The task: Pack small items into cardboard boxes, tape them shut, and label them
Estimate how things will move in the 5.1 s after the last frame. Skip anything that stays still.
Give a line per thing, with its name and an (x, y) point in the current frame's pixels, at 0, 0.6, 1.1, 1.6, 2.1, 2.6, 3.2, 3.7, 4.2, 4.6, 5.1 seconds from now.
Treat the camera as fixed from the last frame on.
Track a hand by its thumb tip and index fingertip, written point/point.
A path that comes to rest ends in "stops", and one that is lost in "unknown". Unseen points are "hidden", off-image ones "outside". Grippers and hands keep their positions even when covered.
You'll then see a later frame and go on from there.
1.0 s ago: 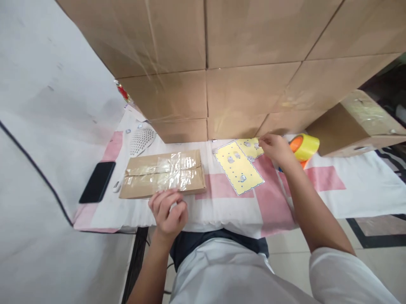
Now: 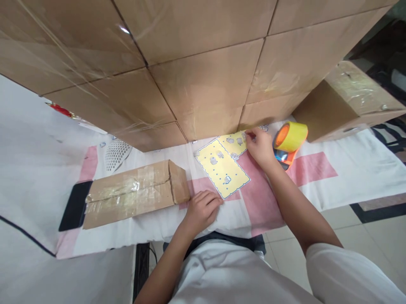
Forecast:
small blue-edged white label: (248, 134) (228, 149) (220, 160) (227, 180) (223, 182) (223, 187) (221, 185) (215, 180) (183, 183) (180, 183) (179, 182)
left hand: (216, 203)/(223, 205) (214, 153)/(215, 154) (218, 160)/(214, 166) (233, 194)/(218, 186) (221, 189)/(221, 194) (218, 190)/(215, 199) (216, 188)/(213, 196) (213, 201)/(214, 188) unknown
right hand: (247, 137)/(242, 136) (233, 150)/(225, 147) (225, 153)/(223, 162) (228, 183)/(235, 185) (225, 188)/(227, 188) (226, 190)/(228, 190) (224, 184)/(226, 188) (217, 180)/(218, 183) (184, 181)/(185, 185) (181, 182)/(184, 185) (184, 199)/(176, 186)

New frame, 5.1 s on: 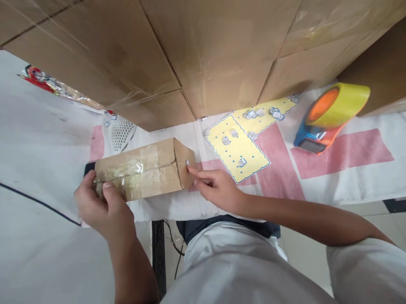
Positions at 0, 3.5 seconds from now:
left hand: (112, 186)/(91, 171) (184, 164)/(181, 155)

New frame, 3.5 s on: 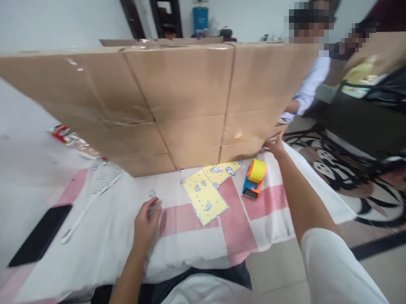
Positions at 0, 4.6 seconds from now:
left hand: (159, 207)/(157, 199) (80, 202)/(82, 184)

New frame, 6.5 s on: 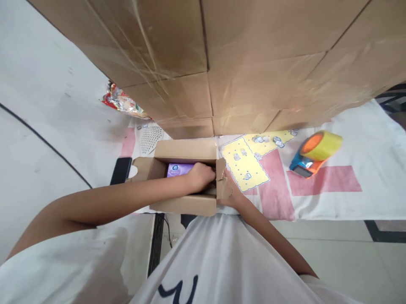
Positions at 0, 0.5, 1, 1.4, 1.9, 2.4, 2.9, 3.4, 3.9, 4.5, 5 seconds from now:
brown cardboard box with notched flaps: (184, 177) (184, 179) (183, 176) (182, 178) (184, 182) (183, 178) (185, 176) (186, 176) (183, 173) (185, 168) (185, 168)
small blue-edged white label: hidden hidden hidden (235, 137) (237, 145) (237, 150) stops
right hand: (207, 199)/(217, 162) (209, 200)/(216, 162) (207, 199)/(215, 161) (206, 200)/(214, 161) (206, 200)/(215, 160) (207, 198)/(217, 161) (210, 195)/(211, 170) (215, 189)/(210, 173) (216, 188)/(206, 176) (221, 171)/(213, 162) (221, 158)/(219, 137)

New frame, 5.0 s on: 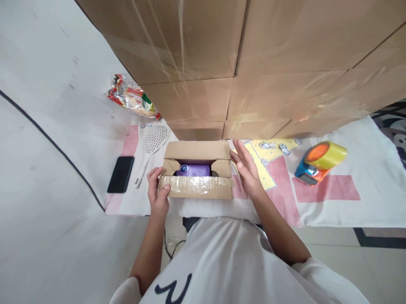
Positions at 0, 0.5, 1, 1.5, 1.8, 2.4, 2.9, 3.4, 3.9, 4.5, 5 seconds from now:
orange and blue tape dispenser with yellow roll: (320, 162) (320, 162) (320, 162) (320, 162) (316, 163) (308, 169) (268, 173) stops
left hand: (167, 185)/(162, 169) (179, 187)/(183, 175) (184, 188)/(186, 174) (184, 187)/(189, 178) (185, 187)/(189, 179) (181, 185)/(184, 179) (270, 208)/(256, 182) (265, 187)/(257, 189) (262, 187)/(259, 186) (269, 192)/(263, 186) (268, 193)/(259, 185)
right hand: (237, 164)/(235, 143) (229, 179)/(218, 174) (267, 179)/(253, 166) (352, 167)/(351, 165) (329, 155)/(318, 158) (327, 161)/(313, 164) (287, 170)/(263, 174) (281, 172)/(262, 178) (280, 173)/(268, 181) (269, 169)/(261, 173) (271, 172)/(260, 173)

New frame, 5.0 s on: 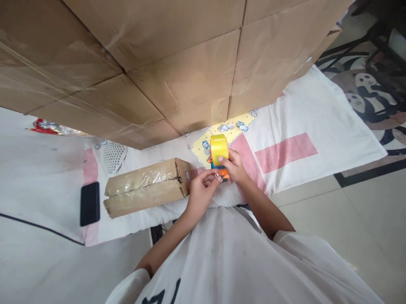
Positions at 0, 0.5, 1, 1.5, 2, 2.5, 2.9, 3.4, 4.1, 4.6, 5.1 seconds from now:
orange and blue tape dispenser with yellow roll: (219, 156) (224, 156) (226, 154) stops
left hand: (223, 177)/(219, 171) (224, 178)/(220, 176) (220, 176)/(218, 178) (227, 179)/(218, 174) (229, 179)/(221, 179) (225, 177)/(218, 177) (228, 178)/(220, 179) (226, 183)/(217, 185) (223, 187)/(216, 188) (222, 189)/(215, 190) (222, 189)/(216, 191)
right hand: (217, 157)/(213, 160) (222, 157)/(219, 159) (225, 158)/(227, 163) (238, 150)/(230, 162) unknown

